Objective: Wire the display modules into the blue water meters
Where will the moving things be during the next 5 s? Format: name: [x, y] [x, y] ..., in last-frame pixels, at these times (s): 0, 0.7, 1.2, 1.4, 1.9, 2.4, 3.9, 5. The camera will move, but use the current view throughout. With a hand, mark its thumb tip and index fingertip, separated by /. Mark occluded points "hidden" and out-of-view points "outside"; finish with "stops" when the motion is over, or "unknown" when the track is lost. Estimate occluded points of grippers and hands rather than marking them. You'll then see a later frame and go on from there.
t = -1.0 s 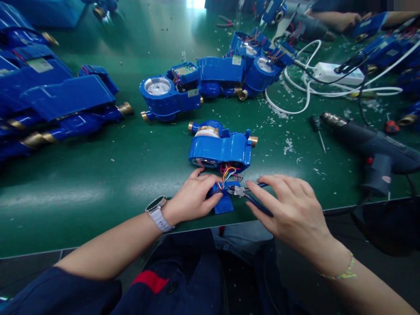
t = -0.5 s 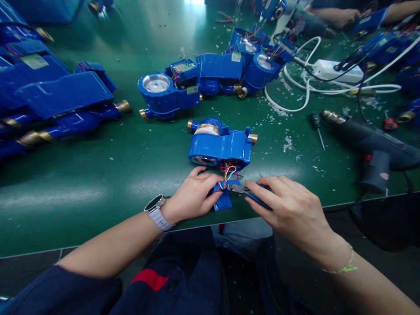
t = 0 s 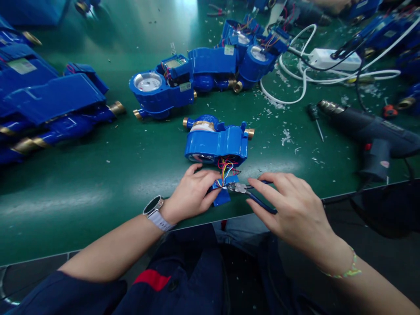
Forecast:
blue-handled cutting pliers: [253, 193] [247, 193] [250, 188] [251, 191] [247, 188] [248, 188] [264, 185] [286, 168]
left hand: [219, 188]/[224, 180] [218, 188]/[222, 181] [216, 187]/[222, 179] [217, 187]/[221, 180] [217, 187]/[222, 179] [217, 188]/[221, 181] [218, 187]/[220, 179] [223, 179]/[213, 178]
right hand: [251, 197]/[249, 181] [250, 197]/[248, 185] [250, 192]/[248, 182] [253, 195]/[245, 181] [249, 194]/[240, 183] [251, 194]/[242, 184] [260, 187]/[255, 174] unknown

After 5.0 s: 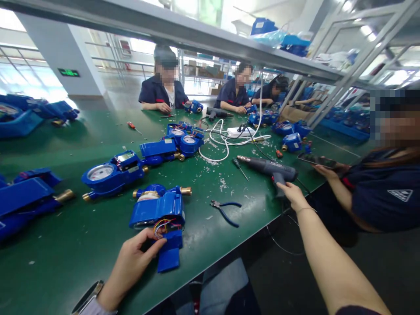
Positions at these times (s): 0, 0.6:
small blue display module with colored wires: [170, 249] [185, 230]
blue water meter with brass fittings: [158, 208] [166, 203]
left hand: [166, 240]/[160, 242] [181, 224]/[174, 221]

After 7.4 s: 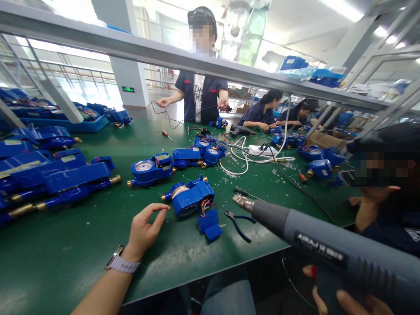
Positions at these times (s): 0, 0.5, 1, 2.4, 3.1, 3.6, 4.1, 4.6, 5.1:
dark gray heat gun: hidden [305, 202] [273, 185] [263, 187] stops
left hand: [165, 210]/[168, 209] [195, 217]/[199, 207] [204, 212]/[204, 216] [201, 214]/[202, 220] [202, 216]/[201, 223] [201, 216]/[201, 223] [204, 215]/[202, 219] [202, 211]/[201, 215] [204, 217]/[204, 221]

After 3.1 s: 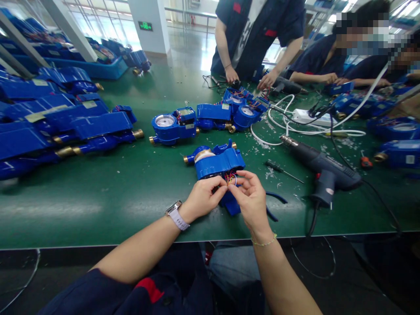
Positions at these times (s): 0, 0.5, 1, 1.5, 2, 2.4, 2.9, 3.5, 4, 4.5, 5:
right hand: [228, 184]/[237, 173] [231, 182]/[238, 177] [231, 184]/[238, 179] [244, 182]/[250, 180] [233, 190]/[237, 178] [233, 189]/[242, 174] [235, 187]/[241, 173] [243, 185]/[249, 180] [236, 187]/[239, 179] [236, 192]/[243, 190] [231, 192]/[233, 190]

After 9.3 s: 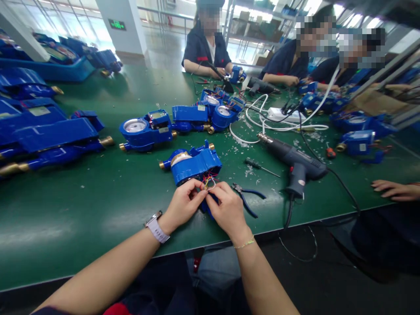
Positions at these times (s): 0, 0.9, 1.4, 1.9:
right hand: [206, 193]/[204, 192] [209, 193]/[208, 194] [239, 196]/[236, 192] [321, 205]/[327, 201]

